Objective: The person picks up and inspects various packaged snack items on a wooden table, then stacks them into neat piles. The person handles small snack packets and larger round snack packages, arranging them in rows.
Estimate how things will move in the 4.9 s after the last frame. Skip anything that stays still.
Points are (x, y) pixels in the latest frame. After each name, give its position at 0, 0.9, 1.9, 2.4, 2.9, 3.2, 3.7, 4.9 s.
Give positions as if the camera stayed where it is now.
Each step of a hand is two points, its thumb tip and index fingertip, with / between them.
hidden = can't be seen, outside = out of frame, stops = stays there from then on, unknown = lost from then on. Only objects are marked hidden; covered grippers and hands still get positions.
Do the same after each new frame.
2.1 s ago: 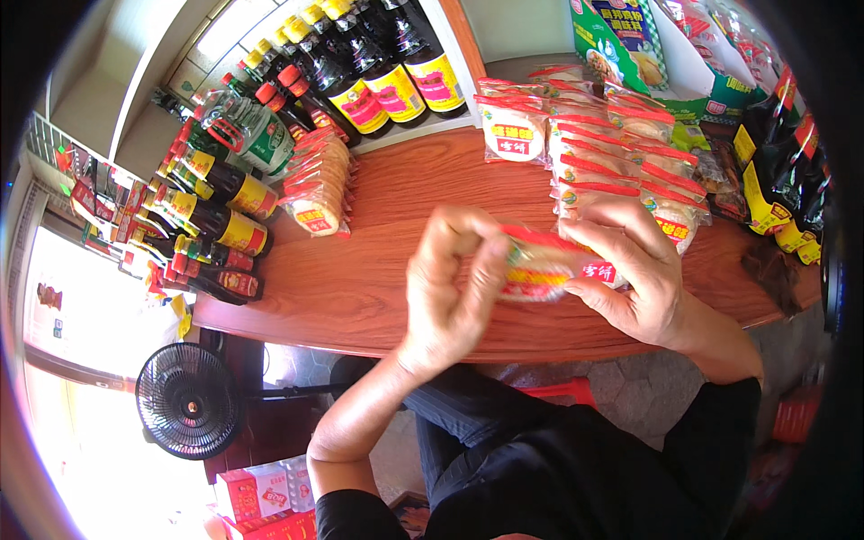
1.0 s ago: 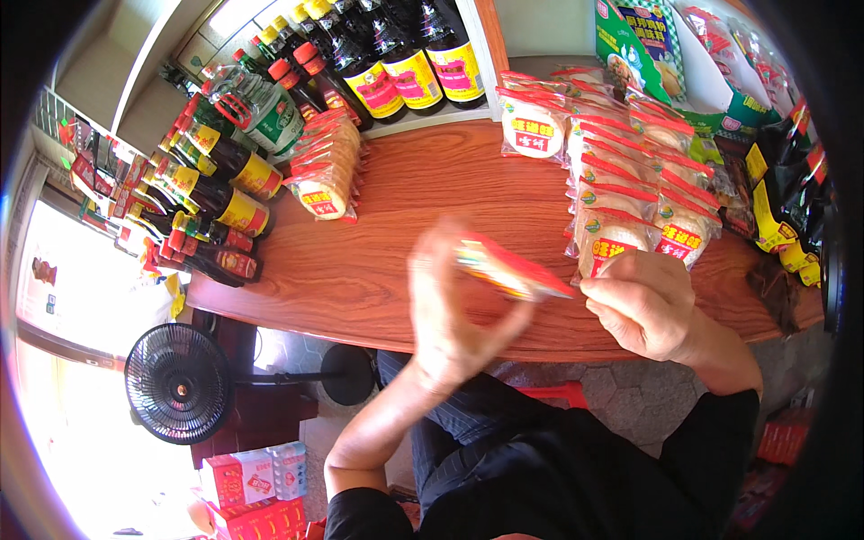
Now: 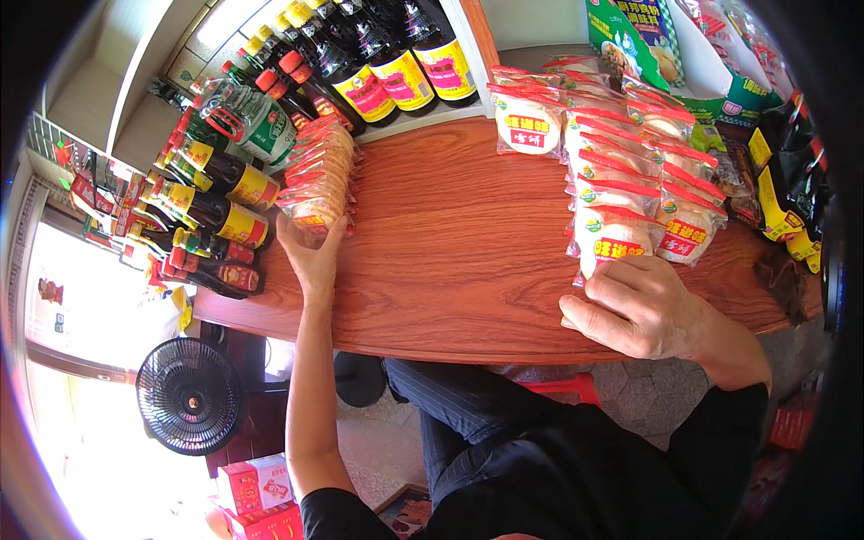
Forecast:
round rice cracker packet: (528, 126) (527, 127) (560, 316) (572, 289) (563, 308) (317, 258) (303, 231) (313, 228)
left hand: (341, 219)/(283, 208) (489, 96)/(489, 101) (537, 297)/(528, 280) (565, 311)/(521, 244) (558, 310)/(512, 255) (380, 255)/(292, 235) (333, 227)/(292, 212) (493, 114)/(489, 121)
right hand: (578, 317)/(574, 301) (583, 316)/(576, 301) (585, 292)/(599, 281) (599, 287)/(612, 278) (592, 314)/(601, 305) (583, 323)/(581, 311) (581, 315)/(576, 302) (580, 318)/(575, 306)

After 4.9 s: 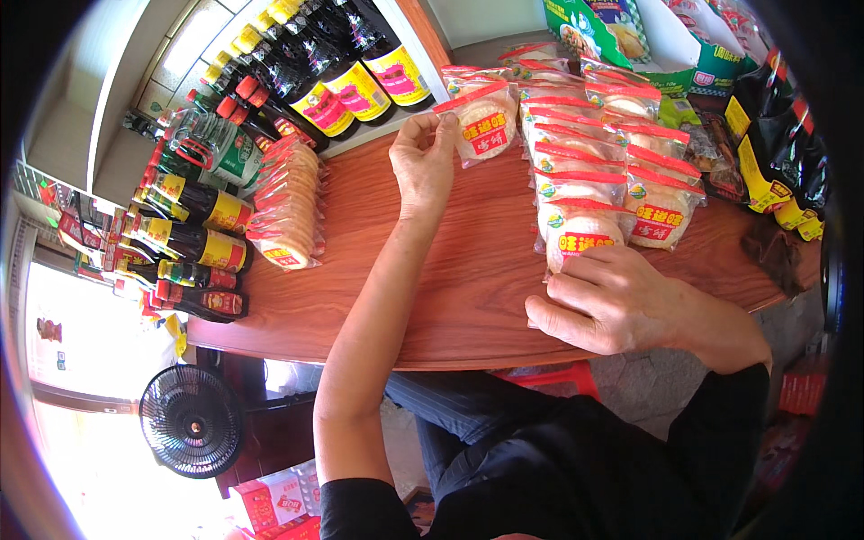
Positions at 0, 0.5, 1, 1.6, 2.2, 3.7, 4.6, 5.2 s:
round rice cracker packet: (483, 126) (501, 281) (527, 339) (523, 296) (270, 277) (282, 263) stops
round rice cracker packet: hidden (484, 106) (484, 106) (484, 106) (484, 106) (484, 106) (474, 128) (416, 215)
left hand: (449, 115)/(446, 122) (450, 279)/(440, 268) (504, 333)/(495, 316) (540, 315)/(455, 266) (301, 275)/(253, 268) (385, 229)/(326, 194) (473, 136)/(466, 104) (408, 200)/(409, 187)
right hand: (552, 317)/(544, 306) (552, 294)/(555, 239) (551, 322)/(559, 312) (561, 316)/(570, 306) (547, 333)/(543, 324) (551, 333)/(540, 323) (550, 331)/(541, 318) (533, 278)/(539, 270)

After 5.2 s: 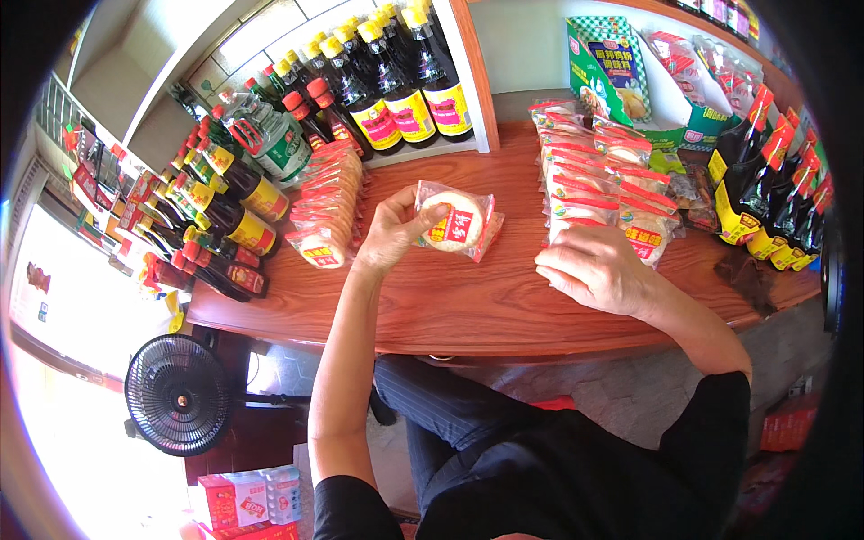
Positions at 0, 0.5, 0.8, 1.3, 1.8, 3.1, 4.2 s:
round rice cracker packet: (451, 220) (483, 216) (481, 234) (471, 241) (484, 205) (477, 269) (442, 292)
left hand: (447, 206)/(447, 198) (469, 200)/(475, 183) (463, 213)/(463, 199) (448, 218)/(444, 204) (425, 203)/(428, 175) (454, 250)/(459, 228) (480, 306)/(393, 286)
right hand: (544, 270)/(549, 263) (494, 227)/(495, 209) (493, 242)/(496, 226) (495, 242)/(494, 226) (512, 211)/(508, 197) (500, 230)/(499, 220) (487, 308)/(486, 293)

